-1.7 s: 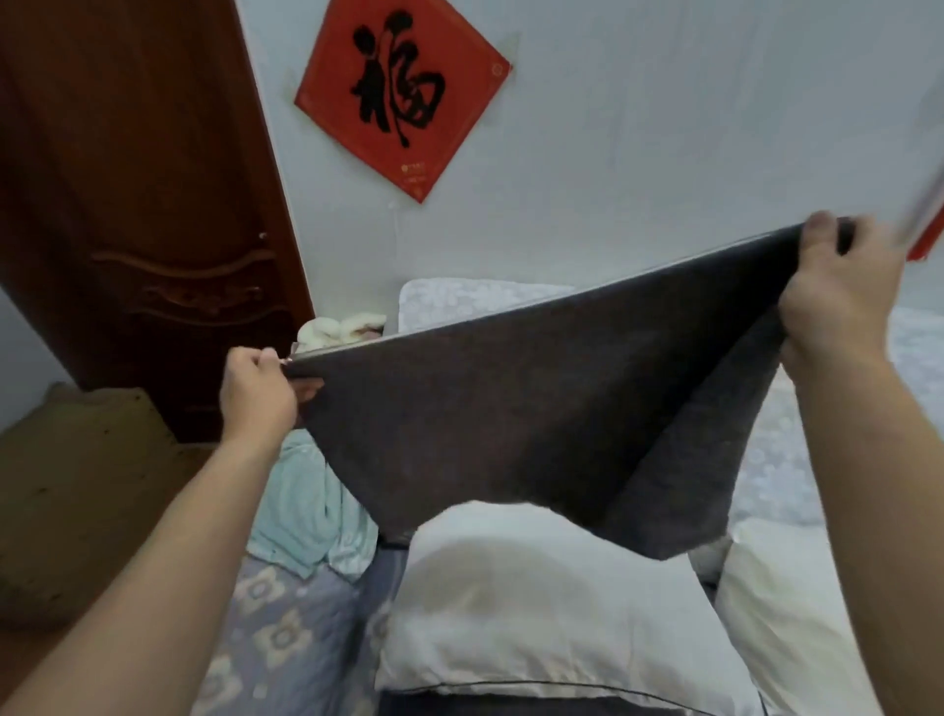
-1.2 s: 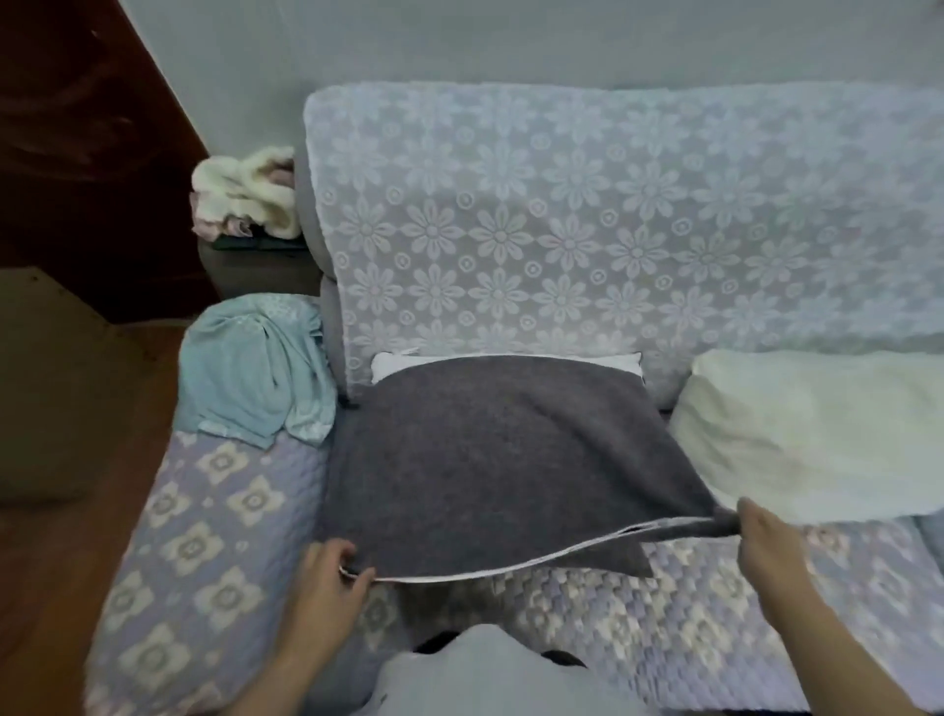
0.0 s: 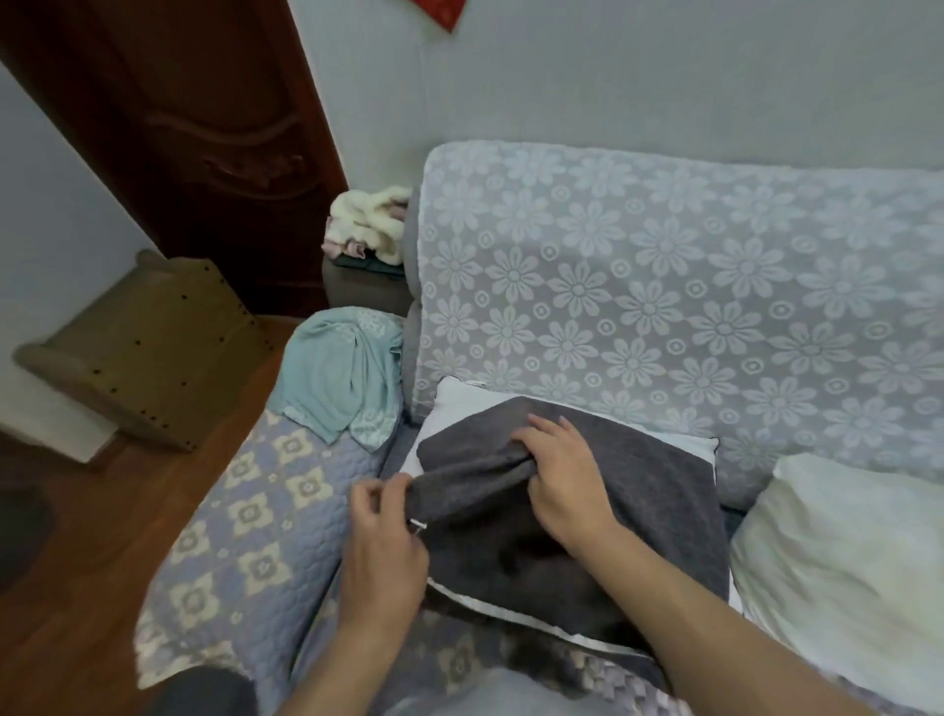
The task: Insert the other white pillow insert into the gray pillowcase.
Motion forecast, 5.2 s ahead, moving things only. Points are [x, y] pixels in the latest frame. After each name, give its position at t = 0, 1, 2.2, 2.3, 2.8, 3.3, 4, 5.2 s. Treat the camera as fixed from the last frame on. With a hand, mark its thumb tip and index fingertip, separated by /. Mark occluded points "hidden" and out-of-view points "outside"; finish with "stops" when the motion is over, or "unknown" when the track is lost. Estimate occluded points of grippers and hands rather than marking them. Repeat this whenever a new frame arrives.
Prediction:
gray pillowcase: [538, 539] [440, 337] [475, 380] [472, 368] [481, 369] [469, 386] [439, 462] [238, 524]
white pillow insert with red piping: [465, 402] [465, 402] [465, 402] [465, 402] [465, 402] [465, 402] [465, 402] [453, 454]
left hand: [407, 533]/[413, 486] [365, 140]/[396, 147] [481, 357]/[501, 310] [471, 267]/[482, 254] [472, 327]/[493, 289] [447, 330]/[474, 310] [403, 432]/[460, 415] [223, 473]/[233, 467]
right hand: [544, 478]/[506, 443] [549, 273]/[564, 267] [557, 242]/[562, 268] [560, 238]/[550, 261] [515, 317]/[513, 308] [503, 287]/[479, 275] [442, 395]/[439, 390] [511, 392]/[519, 417]

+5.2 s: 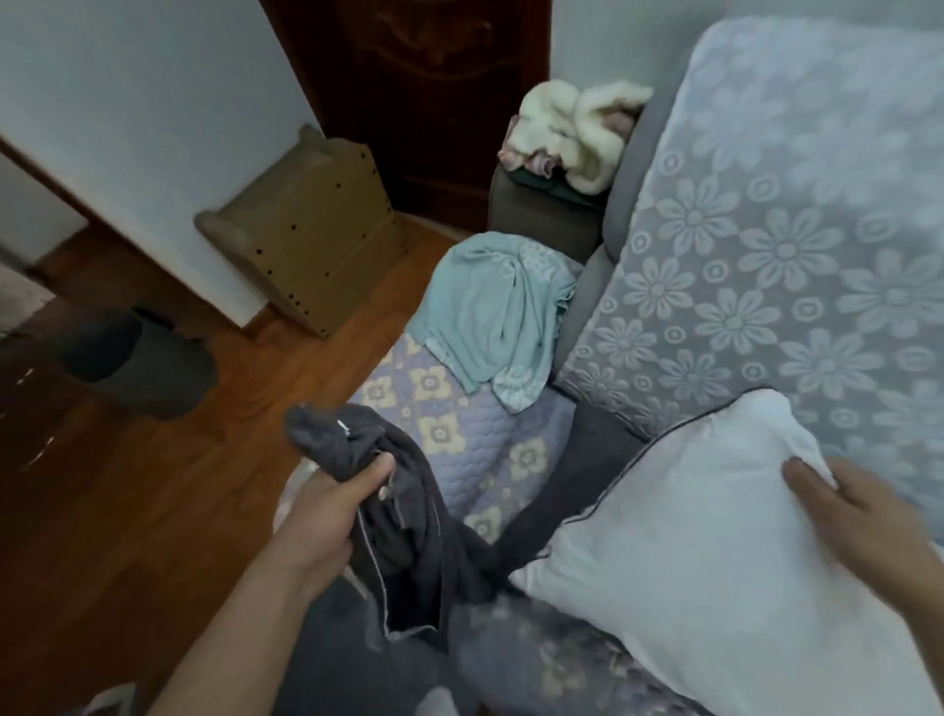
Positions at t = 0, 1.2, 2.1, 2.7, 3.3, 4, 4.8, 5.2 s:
gray pillowcase: [401, 524] [614, 583] outside [628, 648] [677, 690] outside outside [853, 697]
white pillow insert with red piping: [730, 568] outside hidden hidden hidden hidden hidden hidden
left hand: [391, 458]/[400, 448] [681, 647]/[665, 597] [656, 695]/[744, 650] [706, 566]/[707, 524] [721, 617]/[744, 610] [855, 694]/[914, 638] [883, 683]/[839, 595] [805, 640]/[804, 638]
right hand: [785, 455]/[787, 492] [698, 616]/[715, 667] outside [901, 623]/[848, 552] [903, 675]/[864, 627] [920, 665]/[887, 658] [941, 678]/[902, 685] [940, 703]/[895, 653]

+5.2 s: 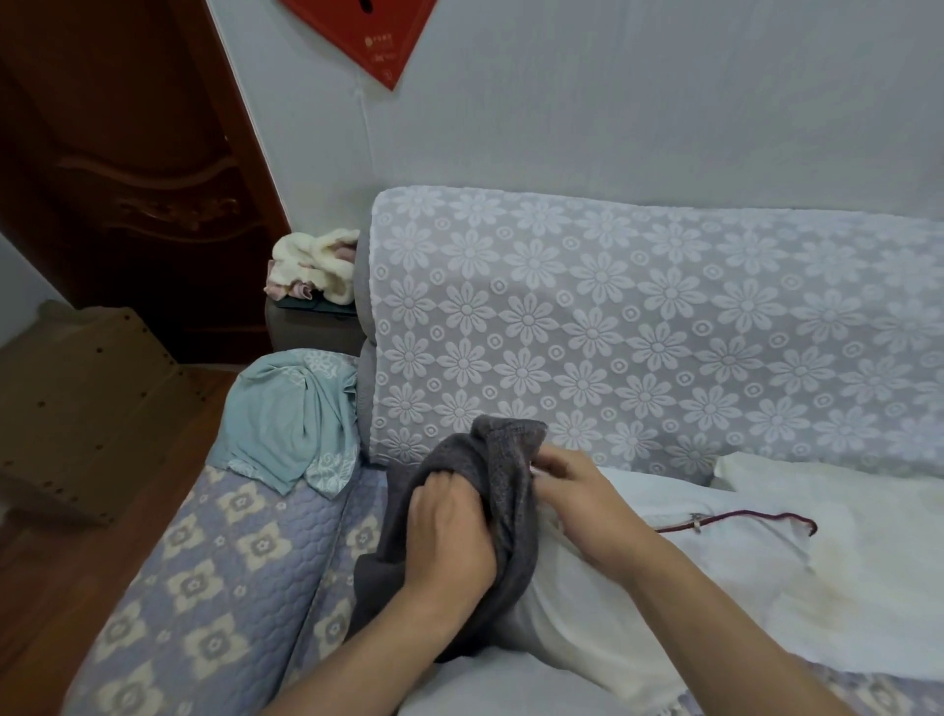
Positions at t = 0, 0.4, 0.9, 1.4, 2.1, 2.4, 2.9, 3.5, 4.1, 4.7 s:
gray pillowcase: [499, 517] [517, 534] [528, 522] [540, 550] [504, 518] [524, 535] [515, 538] [416, 475] [442, 530] [373, 539]
white pillow insert with red piping: [627, 598] [644, 614] [641, 618] [625, 673] [576, 631] [601, 661] [608, 664] [552, 629] [524, 606] [484, 573]
left hand: [480, 505]/[483, 505] [478, 516]/[484, 507] [450, 468]/[443, 467] [436, 484]/[410, 482] [407, 454]/[382, 456] [410, 481]/[383, 470] [435, 467]/[413, 447] [569, 557]/[580, 468] [508, 479]/[504, 428] [427, 504]/[438, 475]
right hand: [517, 488]/[491, 473] [532, 469]/[525, 487] [704, 436]/[698, 442] [746, 457]/[711, 489] [670, 431]/[642, 431] [666, 464]/[642, 471] [712, 530]/[674, 519] [597, 509]/[571, 497] [532, 500]/[524, 471] [537, 659]/[576, 563]

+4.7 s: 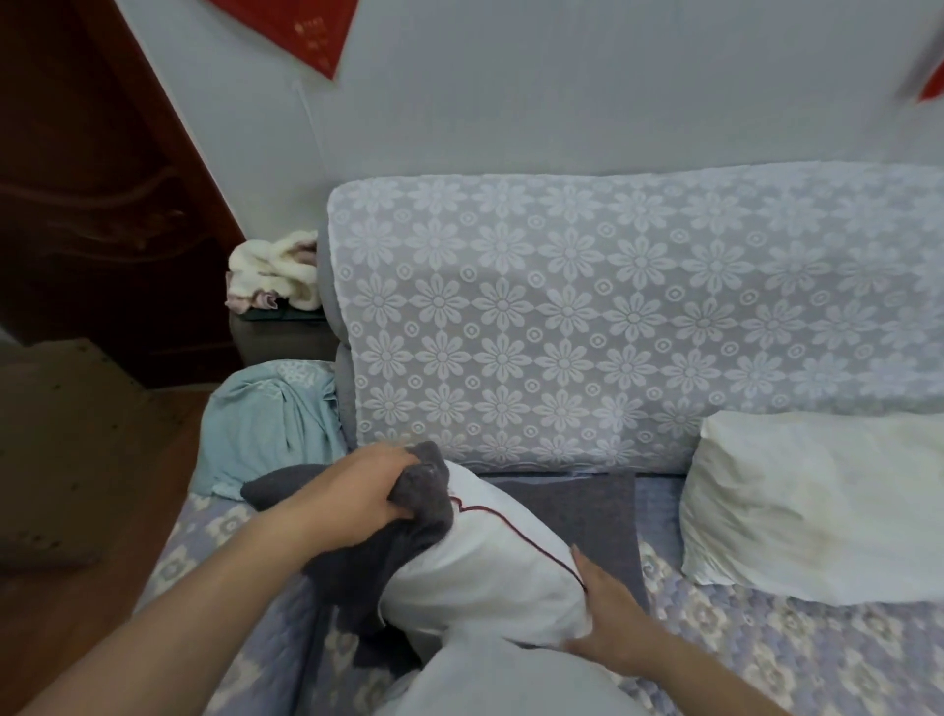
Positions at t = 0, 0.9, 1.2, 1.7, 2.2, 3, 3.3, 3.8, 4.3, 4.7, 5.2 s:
gray pillowcase: [369, 554] [428, 415] [404, 535] [422, 524] [478, 499] [384, 495] [360, 512] [370, 479] [388, 491] [384, 473] [373, 478]
white pillow insert with red piping: [487, 568] [593, 486] [522, 604] [550, 608] [580, 605] [353, 646] [320, 646] [323, 632] [333, 629] [343, 614] [345, 640]
left hand: [421, 509]/[428, 478] [392, 495]/[417, 503] [303, 704]/[318, 681] [461, 614]/[457, 607] [502, 553]/[476, 524] [376, 553]/[367, 607] [381, 577]/[334, 625] [376, 559]/[341, 594] [382, 577]/[360, 619] [376, 539]/[356, 573] [385, 563]/[367, 602]
right hand: [549, 644]/[577, 543] [683, 571]/[699, 547] [563, 676]/[564, 646] [641, 614]/[649, 590] [636, 567]/[638, 537] [443, 577]/[435, 572] [428, 544]/[430, 521] [428, 442]/[441, 445] [431, 521]/[442, 492] [441, 499]/[450, 492] [419, 469]/[429, 478]

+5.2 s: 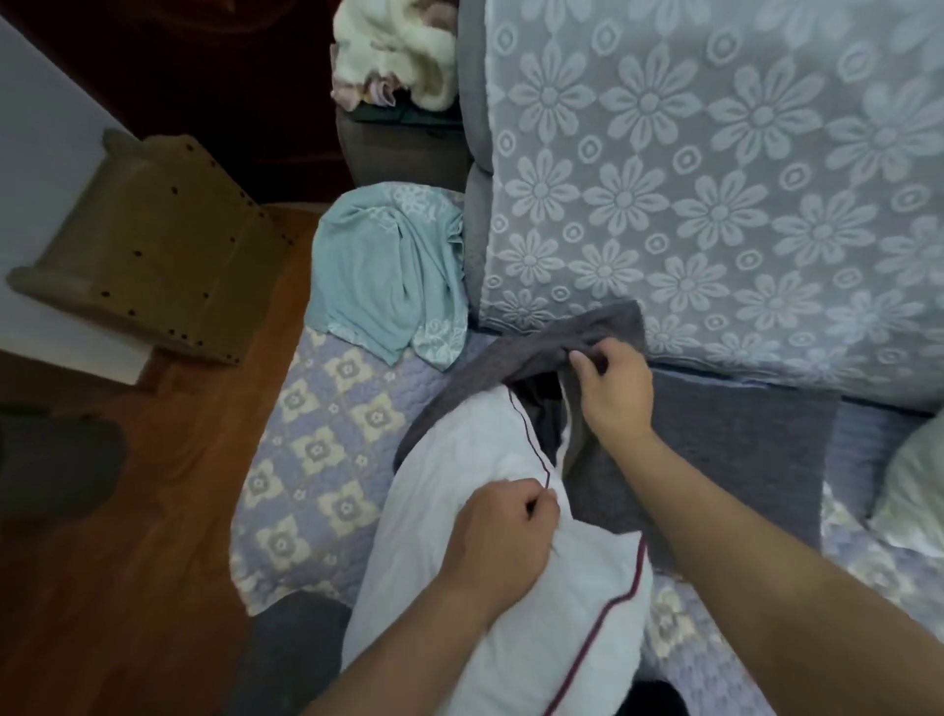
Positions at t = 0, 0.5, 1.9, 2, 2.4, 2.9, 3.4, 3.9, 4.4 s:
gray pillowcase: [524, 366] [505, 376] [532, 407] [507, 398] [510, 428] [515, 438] [503, 411] [521, 443] [508, 431]
white pillow insert with red piping: [494, 568] [548, 576] [503, 592] [475, 576] [511, 625] [513, 630] [526, 631] stops
left hand: [547, 488]/[520, 528] [502, 403]/[488, 388] [522, 425]/[522, 415] [519, 417]/[495, 410] [505, 477]/[475, 475] [543, 478]/[503, 404] [530, 473]/[525, 450] [521, 477]/[509, 471] [502, 440]/[480, 387]
right hand: [578, 360]/[592, 374] [540, 383]/[536, 395] unknown

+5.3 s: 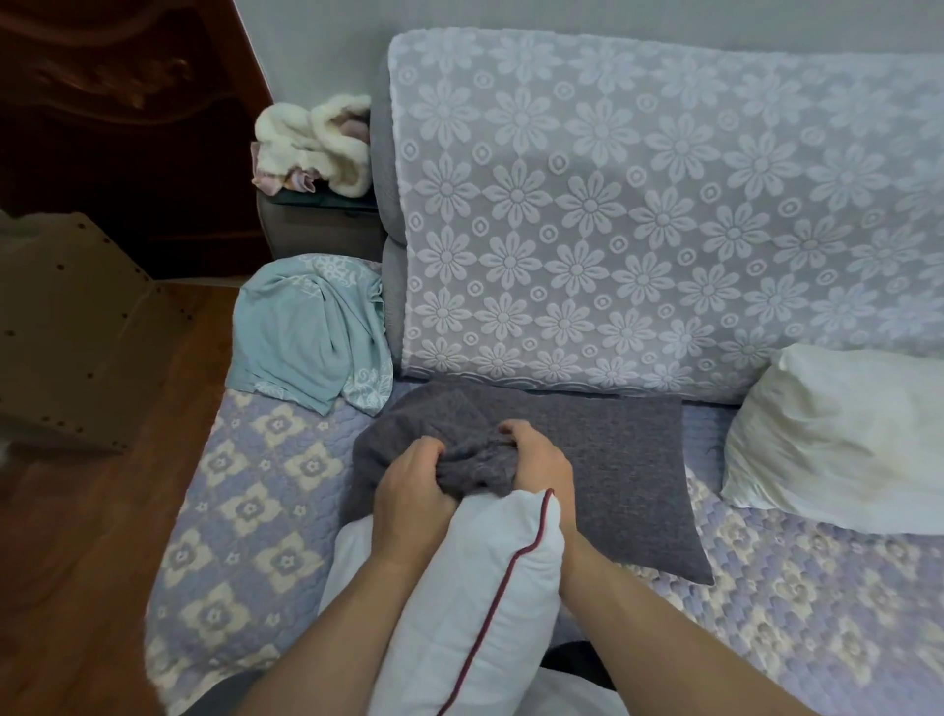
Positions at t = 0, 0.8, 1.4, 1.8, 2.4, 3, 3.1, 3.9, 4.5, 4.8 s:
gray pillowcase: [450, 435] [441, 429] [454, 429] [417, 445] [430, 460] [445, 450] [442, 451] [441, 424] [444, 434] [448, 439]
white pillow insert with red piping: [472, 598] [463, 590] [456, 596] [419, 616] [414, 635] [426, 603] [423, 605] [420, 564] [412, 569] [415, 570]
left hand: [460, 479]/[444, 468] [451, 466]/[468, 459] [457, 448]/[453, 427] [556, 624]/[549, 540] [500, 578]/[483, 547] [507, 636]/[485, 521] [489, 650]/[455, 521] [435, 554]/[492, 494] [462, 530]/[487, 478] [485, 535]/[513, 509]
right hand: [500, 447]/[497, 422] [482, 466]/[474, 452] [497, 471]/[468, 453] [466, 472]/[446, 468] [501, 499]/[477, 473] [502, 502]/[484, 466] [499, 503]/[486, 469] [485, 470]/[503, 439] [519, 483]/[523, 474] [515, 496]/[517, 496]

